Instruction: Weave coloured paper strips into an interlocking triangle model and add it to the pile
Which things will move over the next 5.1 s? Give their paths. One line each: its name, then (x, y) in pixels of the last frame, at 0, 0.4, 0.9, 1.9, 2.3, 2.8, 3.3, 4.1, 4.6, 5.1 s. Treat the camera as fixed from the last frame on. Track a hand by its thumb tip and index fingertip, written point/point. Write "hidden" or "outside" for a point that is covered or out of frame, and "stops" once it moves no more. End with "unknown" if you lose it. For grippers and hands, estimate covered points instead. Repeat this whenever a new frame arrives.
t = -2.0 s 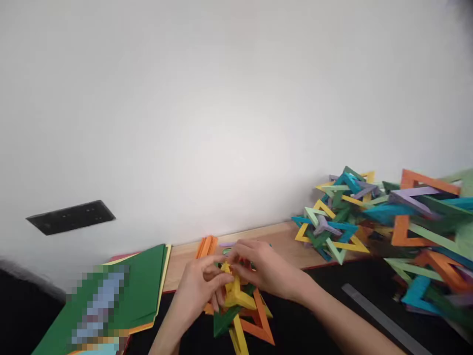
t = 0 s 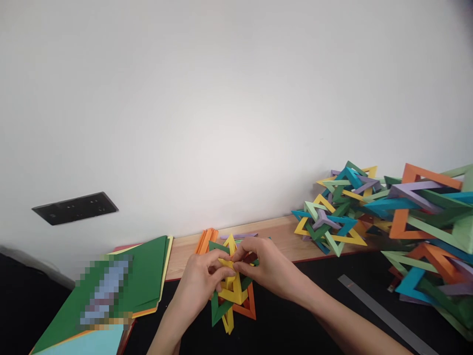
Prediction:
left hand: (232, 269)/(234, 268) (230, 265)/(230, 265) (226, 268)/(229, 265) (227, 265)/(225, 264) (227, 266)/(226, 263) (227, 263)/(225, 265) (230, 261)/(226, 263) (229, 281)/(236, 273) (227, 284)/(239, 265) (230, 275)/(236, 255)
right hand: (238, 265)/(236, 269) (234, 264)/(231, 269) (232, 265)/(231, 270) (232, 262)/(228, 267) (233, 260)/(228, 268) (232, 258)/(231, 265) (231, 259)/(227, 265) (237, 263)/(238, 274) (240, 265)/(242, 279) (237, 260)/(238, 272)

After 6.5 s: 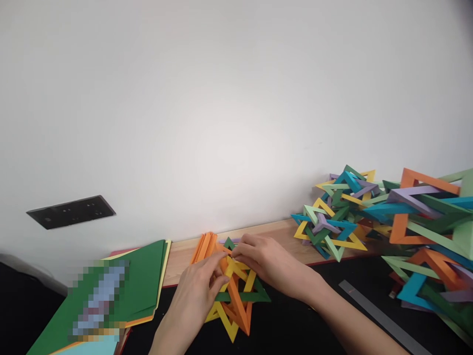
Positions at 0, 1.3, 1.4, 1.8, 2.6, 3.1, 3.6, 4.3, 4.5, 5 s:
yellow, green and orange paper triangle model: (235, 292) (237, 296) (235, 295) (227, 287) (216, 280) (209, 251) (226, 241) (241, 267) (240, 271) (232, 255)
left hand: (225, 275)/(233, 257) (230, 279)/(238, 264) (229, 277)/(237, 263) (220, 267)/(224, 265) (201, 254)/(202, 261) (197, 241)/(196, 241) (214, 243)/(215, 240) (208, 263)/(210, 262) (200, 265)/(201, 269) (201, 251)/(198, 258)
right hand: (240, 256)/(236, 263) (237, 267)/(237, 270) (234, 267)/(236, 270) (242, 248)/(244, 257) (255, 255)/(254, 258) (252, 223)/(241, 211) (250, 220)/(241, 217) (249, 230)/(236, 223) (249, 238)/(238, 226) (246, 235)/(237, 230)

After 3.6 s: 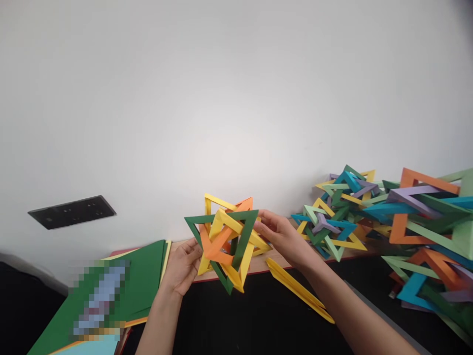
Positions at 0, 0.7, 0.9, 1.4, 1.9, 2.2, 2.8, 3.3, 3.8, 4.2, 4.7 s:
yellow, green and orange paper triangle model: (225, 241) (241, 267) (240, 271) (232, 255) (226, 239) (227, 250) (223, 269) (217, 279) (216, 279) (225, 293) (230, 294)
left hand: (213, 243)/(214, 240) (208, 263)/(210, 262) (200, 265)/(201, 268) (201, 250)/(198, 258) (201, 246)/(198, 251) (206, 258)/(204, 271) (202, 276)/(198, 285) (199, 271)/(210, 273) (208, 273)/(219, 253) (219, 287)/(223, 252) (225, 275)/(229, 251)
right hand: (250, 220)/(241, 217) (248, 230)/(236, 223) (248, 238)/(237, 226) (246, 235)/(236, 230) (241, 235)/(236, 239) (238, 243)/(235, 246) (251, 265)/(258, 269) (225, 274)/(222, 270) (220, 279)/(215, 275) (227, 279)/(231, 280) (231, 283)/(233, 278)

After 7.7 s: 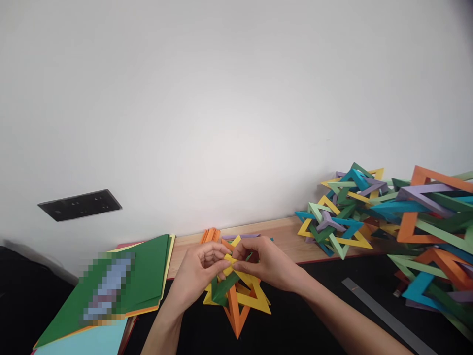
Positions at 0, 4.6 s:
yellow, green and orange paper triangle model: (236, 287) (235, 270)
left hand: (236, 260)/(233, 258) (228, 252)/(229, 251)
right hand: (233, 266)/(236, 268) (296, 242)/(287, 243)

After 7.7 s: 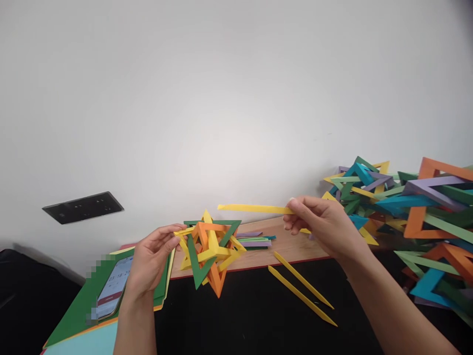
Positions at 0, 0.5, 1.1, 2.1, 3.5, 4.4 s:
yellow, green and orange paper triangle model: (210, 250) (206, 249) (206, 248) (219, 251) (239, 286) (249, 293)
folded yellow paper strip: (262, 209) (251, 217) (246, 226) (231, 242) hidden hidden
left hand: (182, 236)/(181, 231) (172, 237)/(171, 230) (172, 236)/(171, 228) (196, 237)/(195, 231) (240, 259)/(241, 258) (241, 260)/(244, 259)
right hand: (288, 200)/(288, 220) (278, 216)/(273, 215) (283, 220)/(269, 224) (262, 244)/(258, 251) (246, 265)/(243, 271) (250, 275)/(249, 269)

